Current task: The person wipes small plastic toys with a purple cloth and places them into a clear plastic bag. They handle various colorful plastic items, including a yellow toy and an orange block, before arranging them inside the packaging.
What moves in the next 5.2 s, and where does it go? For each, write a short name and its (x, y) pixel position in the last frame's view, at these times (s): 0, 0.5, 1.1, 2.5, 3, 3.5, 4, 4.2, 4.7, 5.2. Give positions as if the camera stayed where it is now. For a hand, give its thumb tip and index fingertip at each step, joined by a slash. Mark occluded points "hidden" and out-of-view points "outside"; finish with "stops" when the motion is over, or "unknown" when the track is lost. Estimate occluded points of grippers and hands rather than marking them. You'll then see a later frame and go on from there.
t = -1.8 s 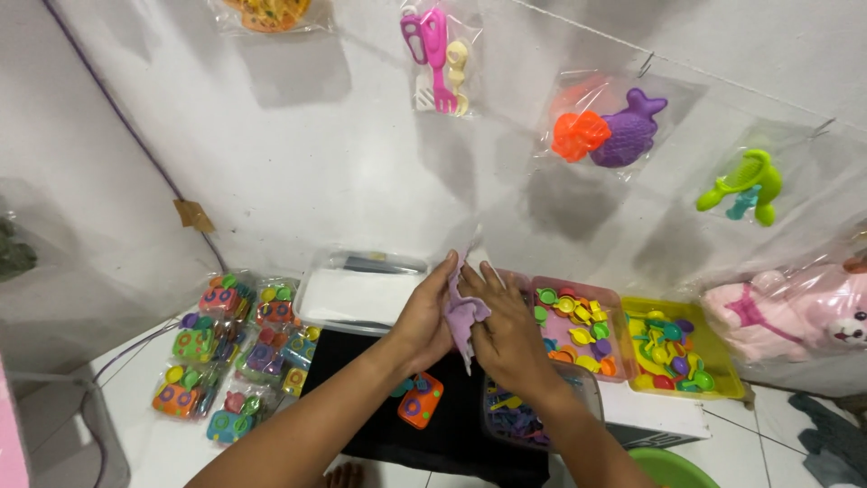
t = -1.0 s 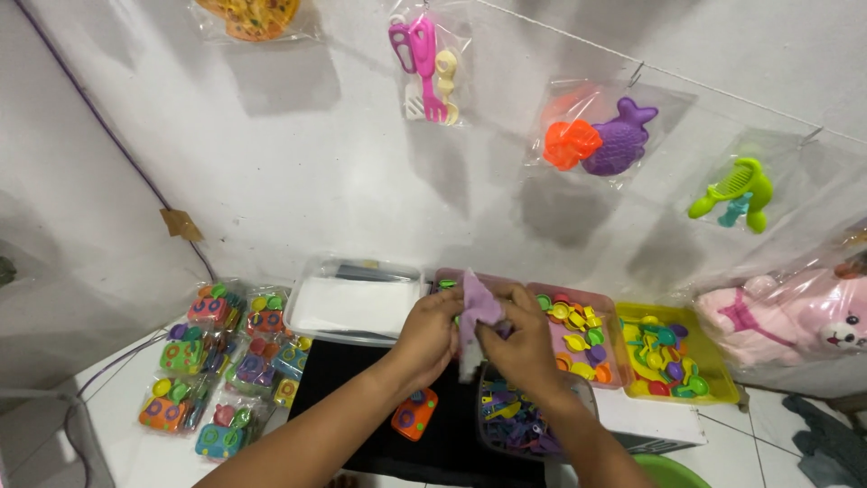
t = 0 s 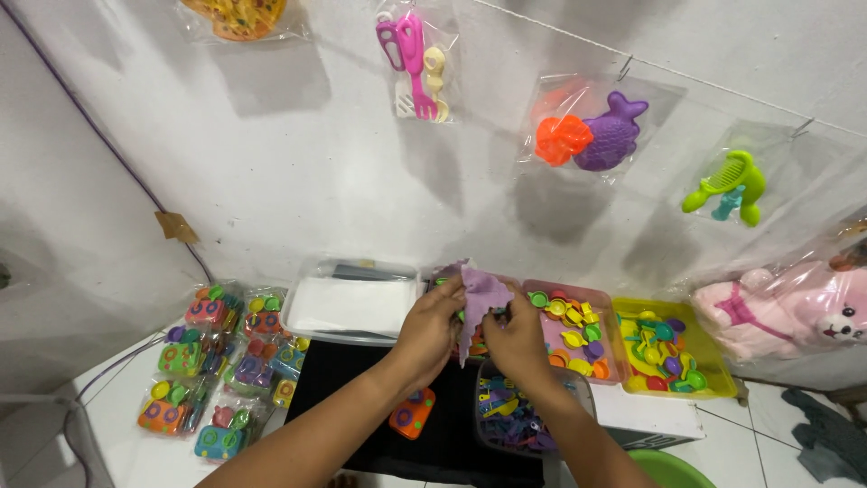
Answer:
purple cloth with white backing: (480, 298) (490, 303) (482, 311) (465, 309) (481, 312) (580, 299) (574, 281) (570, 281) (588, 280) (580, 282)
small green plastic toy piece: (459, 314) hidden hidden hidden (445, 297) (366, 382) (365, 375) stops
left hand: (464, 299)/(468, 272) (474, 292)/(477, 278) (469, 300)/(476, 299) (454, 295)/(464, 296) (443, 288)/(449, 289) (379, 371)/(373, 374) (407, 363)/(393, 361) (441, 343)/(433, 343) (479, 323)/(477, 317) (478, 331)/(475, 322)
right hand: (483, 310)/(475, 293) (480, 311)/(478, 285) (488, 313)/(477, 301) (468, 314)/(468, 311) (491, 317)/(488, 304) (601, 280)/(582, 269) (676, 256)/(619, 240) (608, 263)/(590, 258) (628, 263)/(609, 256) (618, 262)/(604, 254)

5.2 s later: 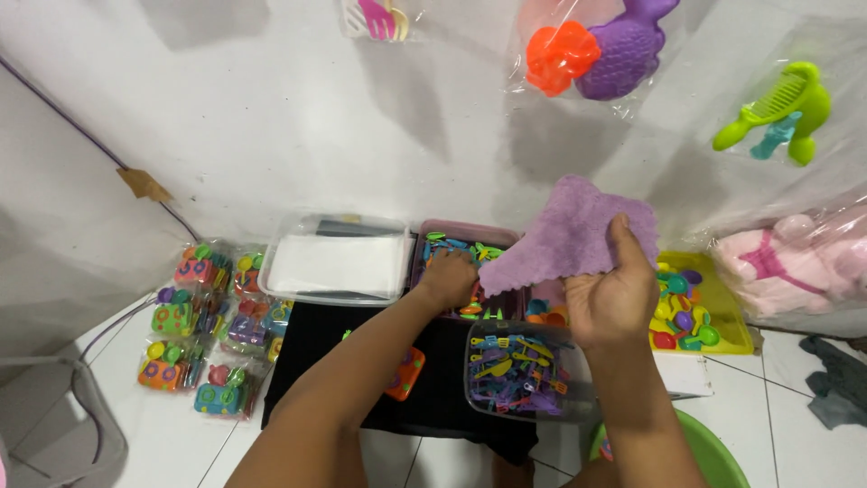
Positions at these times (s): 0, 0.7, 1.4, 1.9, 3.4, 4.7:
purple cloth with white backing: (576, 237) (575, 237) (470, 235) (426, 227) (416, 239) (457, 231)
left hand: (472, 286)/(469, 277) (485, 270)/(477, 274) (461, 244)/(467, 228) (425, 224)/(442, 219) (395, 203)/(419, 206) (428, 233)/(441, 226)
right hand: (621, 213)/(606, 203) (619, 216)/(608, 208) (461, 239)/(468, 258) (422, 269)/(419, 236) (403, 280)/(393, 239) (441, 274)/(451, 231)

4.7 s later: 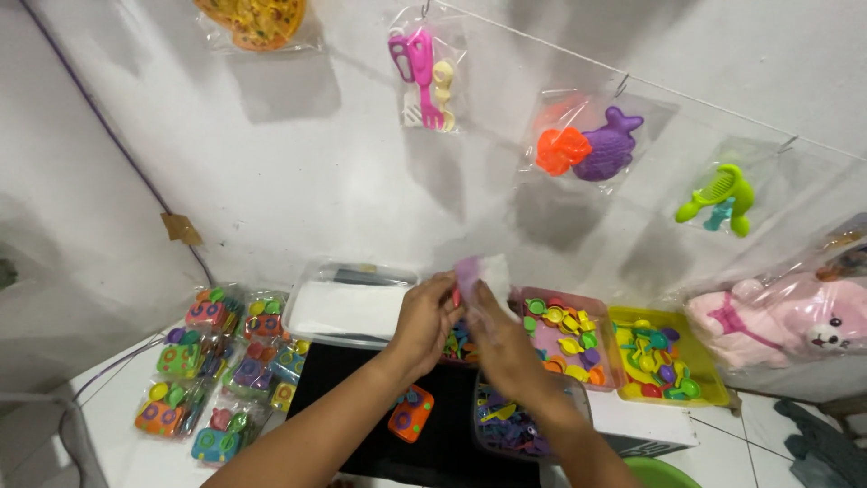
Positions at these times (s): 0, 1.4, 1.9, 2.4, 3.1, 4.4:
purple cloth with white backing: (481, 279) (452, 281) (436, 297) (525, 322) (492, 328) (361, 384)
small pink plastic toy piece: hidden hidden hidden (430, 359) (444, 407) (444, 407)
left hand: (456, 279)/(467, 274) (432, 241)/(447, 252) (403, 253)/(439, 263) (435, 357)/(442, 351) (433, 288)/(460, 292) (357, 358)/(380, 334)
right hand: (470, 313)/(473, 280) (440, 331)/(443, 286) (438, 343)/(432, 301) (566, 271)/(556, 281) (533, 290)/(513, 294) (466, 328)/(461, 296)

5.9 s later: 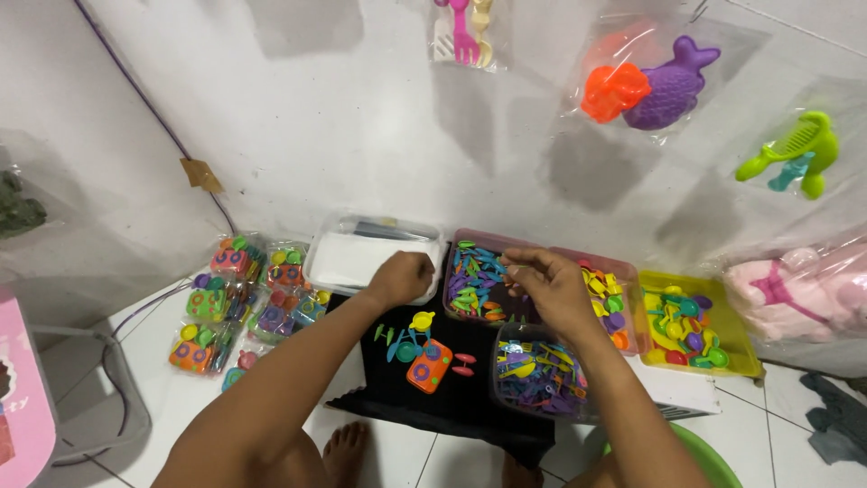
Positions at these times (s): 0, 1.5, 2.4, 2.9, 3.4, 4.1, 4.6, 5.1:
orange toy stove block: (429, 366) (429, 366) (429, 366) (429, 366) (429, 366) (420, 374) (423, 356) (500, 275)
clear plastic bag: (467, 268) (450, 233) (462, 283) (480, 275) (482, 272) (478, 258) (446, 239) (457, 260)
left hand: (432, 274)/(430, 271) (429, 242)/(431, 228) (468, 267)/(468, 256) (474, 264)/(475, 254) (481, 261)/(479, 252) (465, 250)/(465, 234) (435, 230)/(436, 216) (474, 269)/(484, 262)
right hand: (511, 270)/(508, 249) (448, 325)/(440, 327) (438, 371)/(416, 359) (433, 374)/(410, 346) (426, 384)/(406, 356) (431, 394)/(422, 342) (433, 366)/(430, 354) (476, 278)/(486, 263)

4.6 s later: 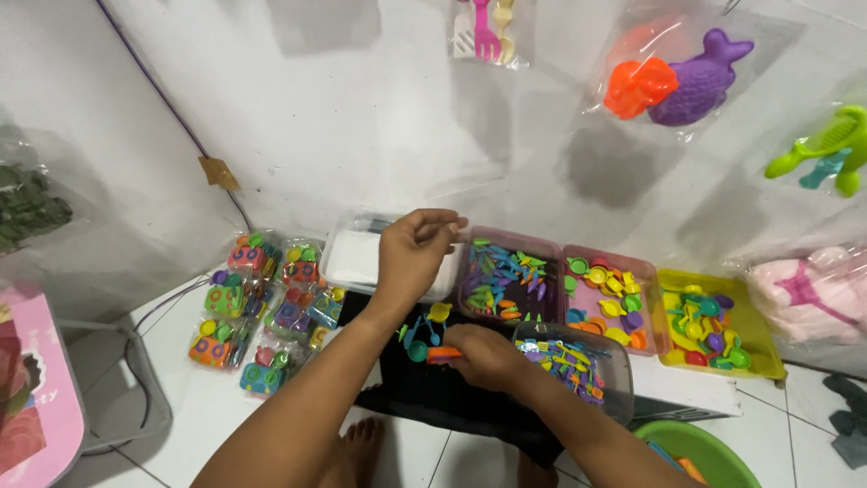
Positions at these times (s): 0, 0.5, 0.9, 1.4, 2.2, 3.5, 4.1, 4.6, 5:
orange toy stove block: (444, 355) (530, 275) (546, 290) (555, 305) (566, 263) (546, 279) (547, 274) (548, 272) (552, 283)
clear plastic bag: (467, 237) (478, 259) (501, 266) (487, 317) (511, 297) (506, 302) (506, 314) stops
left hand: (457, 229)/(457, 214) (497, 268)/(506, 261) (502, 280)/(492, 215) (504, 269)/(503, 260) (507, 283)/(504, 263) (506, 277)/(502, 260) (506, 278)/(506, 262) (503, 281)/(508, 271) (503, 271)/(510, 264)
right hand: (451, 364)/(448, 352) (497, 277)/(507, 262) (532, 266)/(522, 280) (534, 286)/(528, 299) (567, 263)/(587, 211) (547, 275)/(546, 234) (549, 276)/(556, 240) (551, 275)/(562, 241) (551, 279)/(552, 243)

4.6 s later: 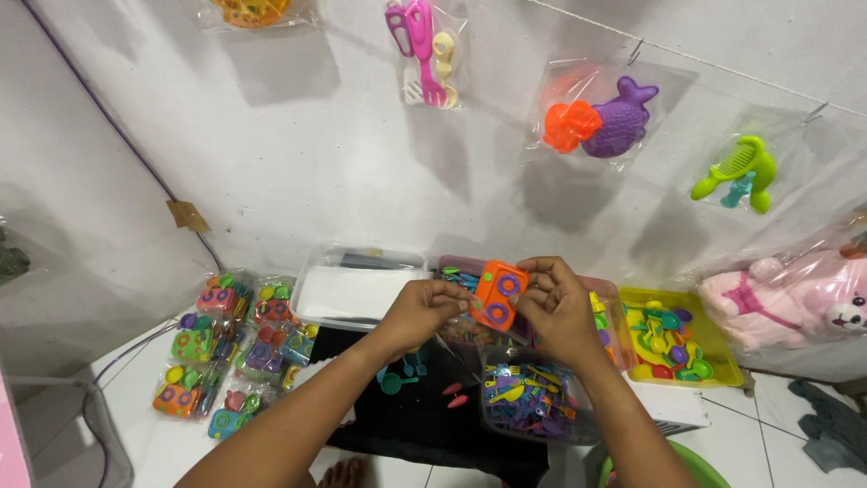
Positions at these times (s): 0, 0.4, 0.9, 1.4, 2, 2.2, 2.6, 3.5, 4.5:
orange toy stove block: (499, 296) (501, 306) (498, 316) (500, 316) (504, 317) (503, 319) (501, 308) stops
clear plastic bag: (474, 342) (474, 340) (475, 340) (476, 342) (475, 341) (473, 344) (481, 346) (492, 351) (496, 347)
left hand: (467, 307)/(473, 297) (467, 298)/(474, 291) (472, 303)/(475, 292) (471, 302)/(476, 290) (471, 298)/(472, 288) (476, 303)/(476, 288) (477, 299)/(474, 283) (494, 334)/(493, 310) (498, 339)/(499, 310)
right hand: (512, 299)/(521, 266) (513, 303)/(511, 269) (510, 307)/(501, 276) (509, 303)/(500, 272) (516, 303)/(505, 276) (513, 305)/(501, 278) (488, 308)/(501, 270) (496, 296)/(502, 289) (513, 284)/(514, 278)

